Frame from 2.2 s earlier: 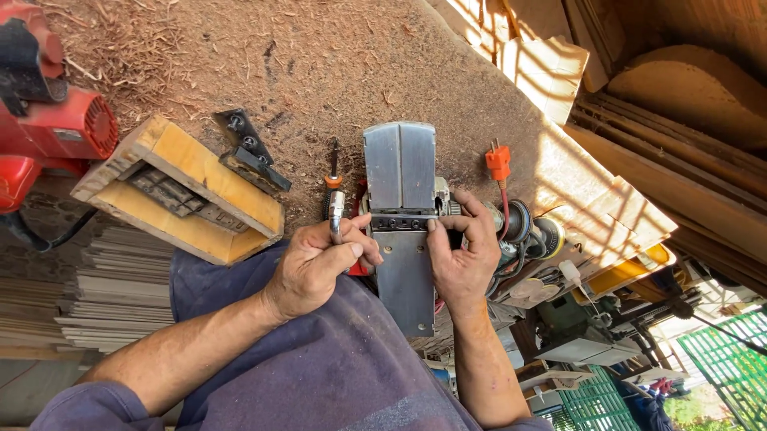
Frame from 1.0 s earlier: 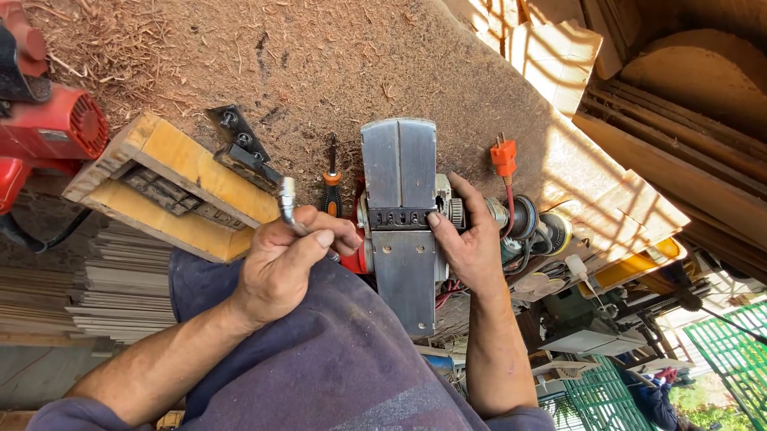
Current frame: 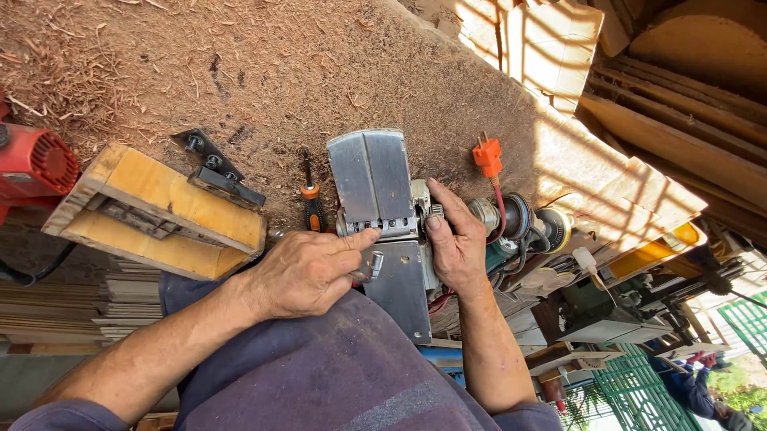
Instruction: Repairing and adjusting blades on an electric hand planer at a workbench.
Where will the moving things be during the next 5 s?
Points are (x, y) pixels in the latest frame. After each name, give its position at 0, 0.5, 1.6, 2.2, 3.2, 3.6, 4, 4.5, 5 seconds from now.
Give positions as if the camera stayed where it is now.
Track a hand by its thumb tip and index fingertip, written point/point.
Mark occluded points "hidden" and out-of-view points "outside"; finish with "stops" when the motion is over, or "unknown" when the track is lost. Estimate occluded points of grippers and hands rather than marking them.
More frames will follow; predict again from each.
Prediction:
bent metal socket wrench: (354, 273) (340, 270) (318, 246) (310, 212) (327, 197) (327, 185) (325, 185) (323, 184) (333, 211)
left hand: (348, 269)/(344, 276) (353, 274)/(347, 276) (350, 272)/(343, 267) (355, 235)/(317, 212) (384, 229)/(355, 200) (385, 229)/(348, 204) (387, 228)/(354, 203) (392, 231)/(348, 191) (371, 230)/(358, 201)
right hand: (430, 218)/(428, 185) (431, 220)/(429, 185) (430, 219)/(424, 180) (410, 223)/(424, 172) (426, 220)/(423, 173) (425, 218)/(428, 172) (424, 216)/(424, 175) (402, 231)/(420, 172) (408, 225)/(419, 171)

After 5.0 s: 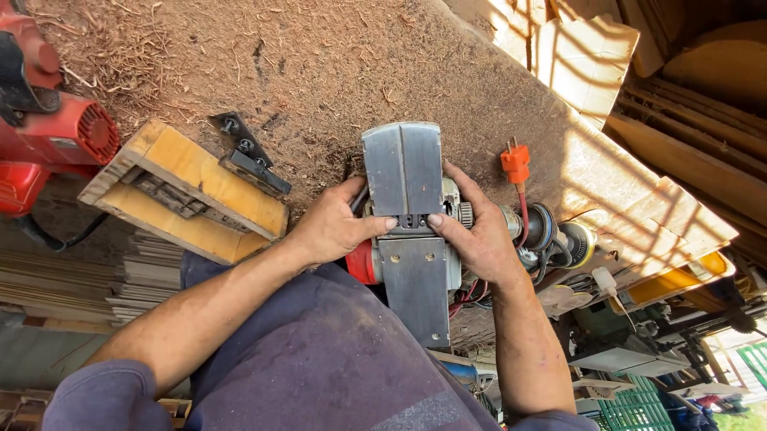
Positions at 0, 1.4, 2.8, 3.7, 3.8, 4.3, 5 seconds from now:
electric hand planer with silver sole: (407, 225) (419, 219) (401, 207) (401, 226) (401, 225) (405, 223) (399, 220)
bent metal socket wrench: (357, 201) (343, 174) (489, 397) (184, 239) (190, 231) (189, 239) (154, 284)
left hand: (394, 223)/(382, 195) (356, 192)/(352, 199) (454, 300)/(469, 275) (201, 229)/(178, 231) (198, 219)/(178, 220) (201, 222)/(177, 216) (219, 112)/(223, 114)
right hand: (430, 222)/(445, 169) (447, 218)/(463, 171) (440, 219)/(457, 175) (428, 244)/(446, 203) (427, 244)/(445, 204) (432, 239)/(455, 199) (439, 247)/(456, 214)

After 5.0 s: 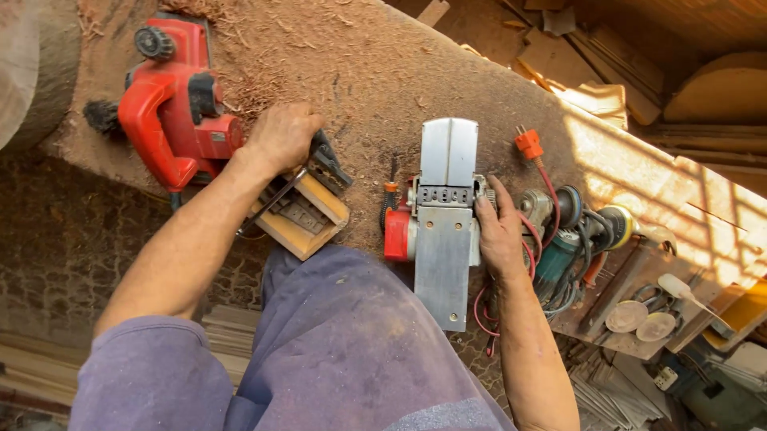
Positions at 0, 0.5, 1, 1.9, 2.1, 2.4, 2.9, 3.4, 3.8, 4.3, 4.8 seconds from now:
black blade clamp plate with three bolts: (320, 144) (317, 140) (318, 141) (322, 151) (330, 145) (341, 145) (340, 169) (361, 195) (358, 221) (340, 229) (356, 231)
dark rectangular blade setting gauge: (331, 171) (331, 171) (331, 171) (329, 175) (335, 171) (342, 169) (336, 161) (328, 152) stops
left hand: (309, 129)/(310, 133) (306, 121)/(312, 131) (296, 129)/(307, 137) (300, 135)/(321, 124) (308, 131)/(327, 119) (317, 136)/(329, 121) (336, 177)/(330, 155) (339, 204)/(342, 201) (345, 237)/(328, 240) (328, 235)/(314, 234) (339, 249)/(330, 250)
right hand: (479, 202)/(489, 179) (493, 201)/(502, 182) (393, 201)/(398, 173) (340, 164)/(341, 166) (347, 150)/(347, 153) (362, 147)/(362, 151) (359, 176)/(360, 178) (378, 209)/(380, 191) (377, 234)/(377, 212) (367, 233)/(360, 226) (361, 257)/(367, 219)

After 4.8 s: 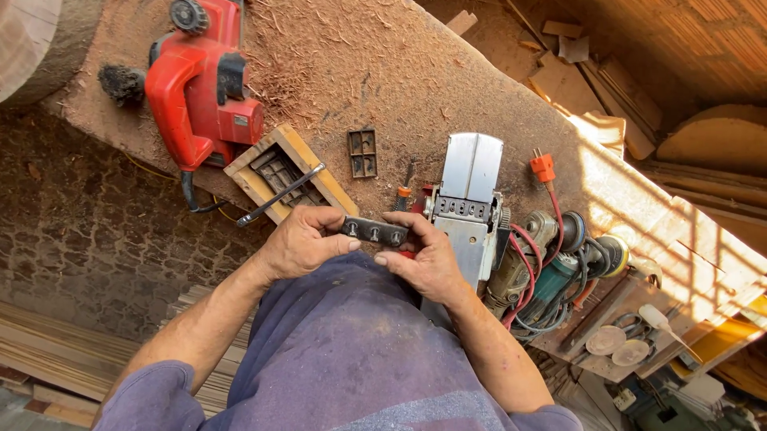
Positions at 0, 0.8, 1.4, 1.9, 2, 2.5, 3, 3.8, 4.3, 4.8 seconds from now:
bent metal socket wrench: (282, 195) (282, 195) (282, 195) (282, 195) (282, 195) (282, 195) (284, 187) (291, 261) (330, 249) (322, 244)
black blade clamp plate with three bolts: (374, 232) (384, 240) (386, 238) (374, 226) (375, 229) (367, 222) (372, 202) (371, 178) (365, 192) (367, 190)
left hand: (356, 248)/(346, 248) (379, 247)/(352, 254) (380, 248)/(367, 255) (360, 242)/(353, 245) (360, 244)/(356, 244) (358, 229)/(353, 235) (288, 205)/(278, 211) (325, 234)/(319, 254) (338, 256)/(335, 274) (324, 249)/(314, 270)
right hand: (376, 258)/(385, 221) (382, 243)/(387, 234) (384, 244)/(388, 231) (395, 240)/(401, 219) (397, 241)/(401, 219) (386, 244)/(394, 211) (385, 224)/(385, 202) (382, 207)/(387, 190) (378, 215)/(383, 199) (378, 213)/(382, 198)

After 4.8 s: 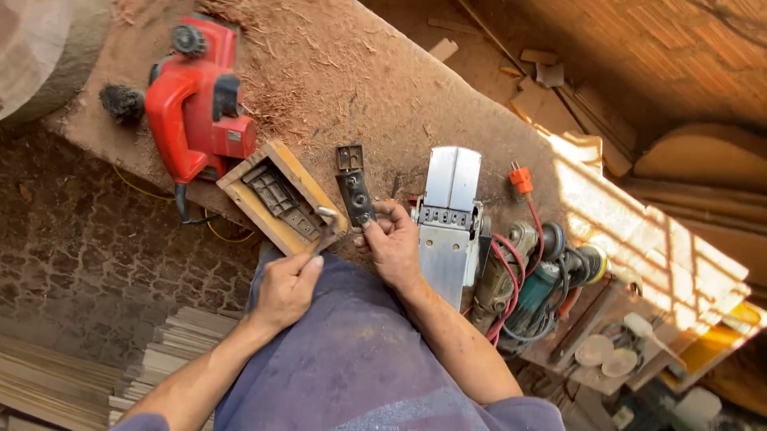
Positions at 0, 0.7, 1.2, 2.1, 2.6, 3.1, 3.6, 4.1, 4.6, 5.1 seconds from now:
bent metal socket wrench: (314, 248) (294, 207) stops
black blade clamp plate with three bolts: (358, 200) (345, 225) (367, 244) (378, 250) (373, 256) (383, 260) (380, 277) (381, 241) (385, 236) (390, 228)
left hand: (316, 256)/(306, 277) (323, 237)/(327, 221) (347, 255)/(349, 248) (360, 260)/(359, 247) (359, 264)/(364, 264) (364, 261)/(369, 265) (370, 278)/(362, 295) (374, 250)/(383, 251) (376, 244)/(384, 240) (361, 234)/(367, 228)
right hand: (368, 222)/(373, 207) (376, 236)/(359, 220) (383, 262)/(389, 248) (389, 263)/(399, 251) (382, 263)/(382, 256) (374, 269)/(384, 255) (374, 295)/(385, 277) (376, 247)/(381, 240) (376, 236)/(390, 244) (412, 250)/(423, 220)

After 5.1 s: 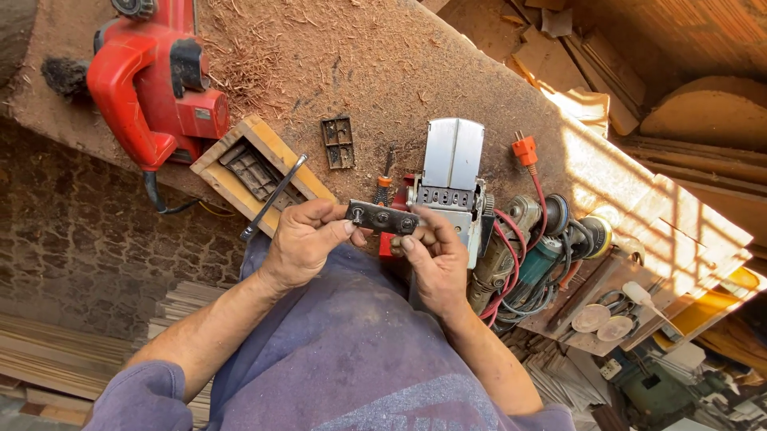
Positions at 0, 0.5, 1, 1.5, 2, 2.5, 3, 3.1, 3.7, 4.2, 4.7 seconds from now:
black blade clamp plate with three bolts: (382, 218) (383, 224) (372, 229) (368, 229) (372, 216) (380, 214) (393, 200) (392, 197) (398, 201) (396, 208) (410, 207)
left hand: (351, 226)/(357, 218) (360, 215)/(348, 237) (352, 216)/(347, 227) (342, 210)/(342, 218) (349, 210)/(331, 213) (376, 223)/(377, 232) (395, 212)/(393, 205) (397, 215)/(386, 209) (385, 212)/(391, 211) (389, 217)/(394, 213) (405, 215)/(404, 218)
right hand: (407, 241)/(418, 207) (387, 243)/(396, 233) (379, 246)/(384, 239) (377, 244)/(382, 237) (385, 235)/(390, 221) (395, 226)/(407, 201) (398, 213)/(392, 224) (388, 217)/(394, 217) (387, 223)/(386, 221) (389, 227)/(395, 229) (420, 220)/(408, 230)

